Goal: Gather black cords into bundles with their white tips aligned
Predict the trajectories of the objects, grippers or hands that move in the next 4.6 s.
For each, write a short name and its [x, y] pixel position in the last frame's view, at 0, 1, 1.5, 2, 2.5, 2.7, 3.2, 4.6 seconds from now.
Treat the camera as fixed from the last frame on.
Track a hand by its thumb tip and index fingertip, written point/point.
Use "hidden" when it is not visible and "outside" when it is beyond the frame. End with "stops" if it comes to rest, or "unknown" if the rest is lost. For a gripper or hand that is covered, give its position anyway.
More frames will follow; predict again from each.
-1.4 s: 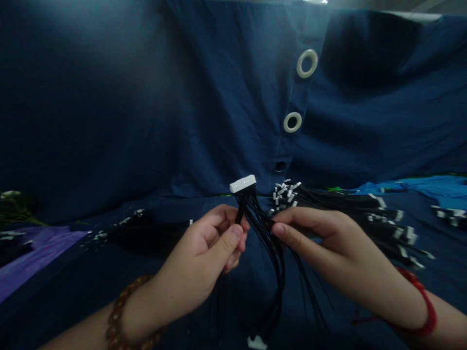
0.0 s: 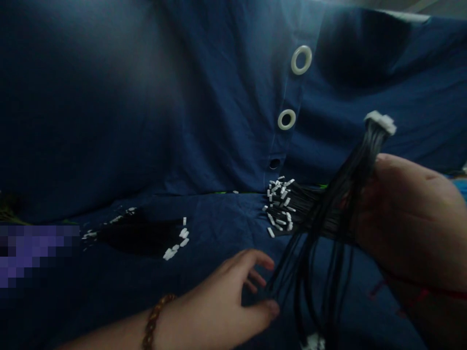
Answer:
black cord bundle with white connectors: [332, 219] [286, 222] [295, 220] [296, 215] [271, 232] [259, 232] [250, 236] [237, 243]
left hand: [272, 302]/[274, 266] [260, 269]/[262, 272] [260, 273]/[259, 263] [255, 272]/[256, 266] [248, 265]/[252, 260] [241, 244]/[235, 245] [249, 252]/[218, 245] [212, 247]/[204, 248]
right hand: [359, 167]/[369, 189] [303, 191]/[305, 205] [312, 187]/[313, 199] [311, 190]/[312, 197] [279, 190]/[274, 196] [269, 197]/[269, 202] [258, 222]/[251, 216] [226, 297]/[210, 287]

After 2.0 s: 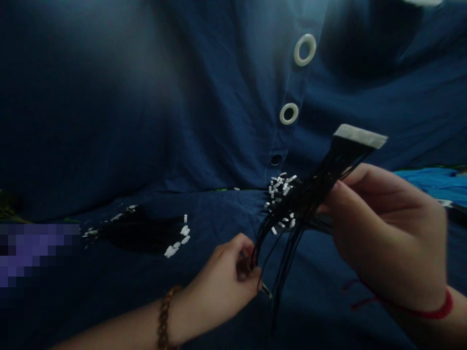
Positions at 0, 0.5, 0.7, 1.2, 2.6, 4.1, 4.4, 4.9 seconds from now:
black cord bundle with white connectors: [301, 212] [274, 229] [262, 230] [253, 234] [239, 241] [241, 244] [241, 249] [240, 249]
left hand: [258, 270]/[258, 264] [250, 264]/[255, 258] [243, 242]/[237, 244] [251, 250]/[219, 243] [212, 247]/[204, 248] [228, 235]/[233, 232] [226, 223]/[227, 226] [225, 228]/[223, 226]
right hand: [318, 184]/[319, 192] [282, 186]/[278, 192] [272, 193]/[272, 199] [261, 220]/[254, 213] [227, 298]/[211, 287] [246, 231]/[244, 239] [244, 234]/[245, 230] [240, 239]/[241, 231]

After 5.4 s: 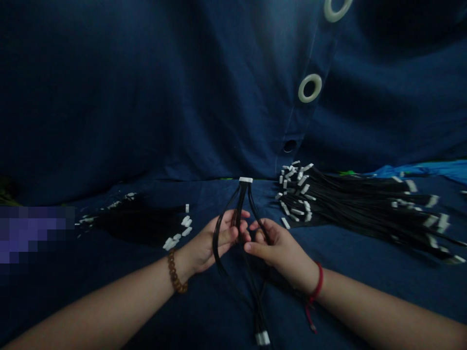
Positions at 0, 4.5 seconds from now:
black cord bundle with white connectors: [244, 251] [274, 298]
left hand: [241, 228]/[247, 218] [267, 249]/[276, 253]
right hand: [243, 249]/[251, 233] [333, 274]/[328, 290]

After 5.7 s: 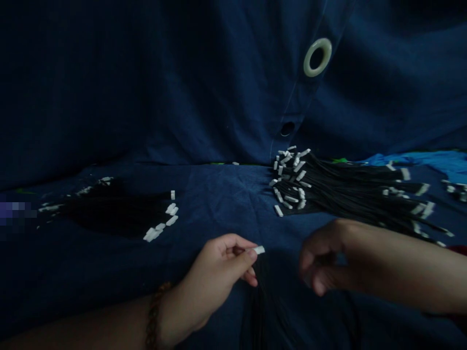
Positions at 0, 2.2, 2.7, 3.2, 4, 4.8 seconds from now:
black cord bundle with white connectors: [264, 297] [282, 285] [278, 278] [270, 274] [274, 274] [267, 299]
right hand: [305, 279]/[305, 293] [283, 204]/[281, 213] [277, 207]/[277, 217] [263, 227]/[265, 237] [268, 233]/[270, 247] [262, 250]/[264, 251]

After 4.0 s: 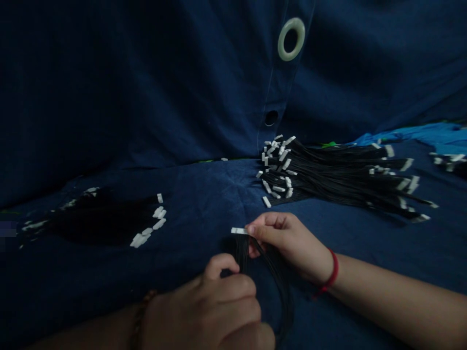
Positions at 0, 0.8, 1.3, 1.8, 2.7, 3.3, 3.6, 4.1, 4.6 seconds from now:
black cord bundle with white connectors: [252, 267] [246, 292] [252, 307] [252, 293] [247, 290] [243, 274] [241, 271] [237, 280] [235, 276]
left hand: [264, 338]/[261, 346] [233, 252]/[218, 257] [241, 266]/[217, 265] [241, 265]/[216, 264] [241, 272]/[222, 263] [237, 239]/[226, 276] [236, 236]/[227, 276] [238, 246]/[237, 277] [241, 246]/[240, 272]
right hand: [245, 227]/[249, 241] [238, 245]/[243, 246] [266, 252]/[265, 248] [271, 239]/[275, 250] [235, 252]/[229, 257] [235, 258]/[235, 267] [235, 255]/[236, 255] [232, 258]/[238, 260] [234, 281]/[237, 266]

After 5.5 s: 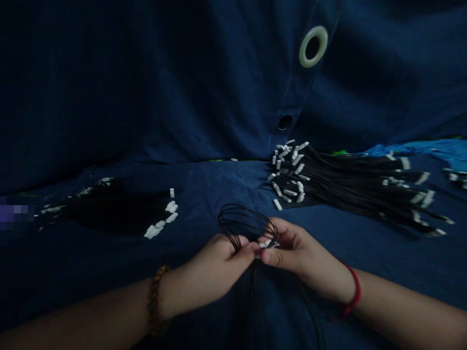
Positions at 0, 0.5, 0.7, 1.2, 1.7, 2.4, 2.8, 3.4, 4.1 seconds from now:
black cord bundle with white connectors: [254, 261] [256, 255] [259, 256] [261, 254] [259, 253] [257, 258] [253, 256] [252, 255] [249, 262]
left hand: [260, 246]/[254, 266] [259, 261]/[256, 269] [259, 259]/[257, 268] [254, 251]/[254, 263] [258, 249]/[255, 263] [262, 244]/[253, 251] [254, 239]/[250, 242] [257, 238]/[254, 238] [258, 254]/[256, 255]
right hand: [260, 261]/[269, 249] [264, 249]/[272, 246] [268, 253]/[273, 248] [261, 251]/[267, 244] [254, 251]/[255, 241] [253, 254]/[249, 246] [263, 242]/[261, 243] [267, 243]/[262, 241] [254, 245]/[255, 249]

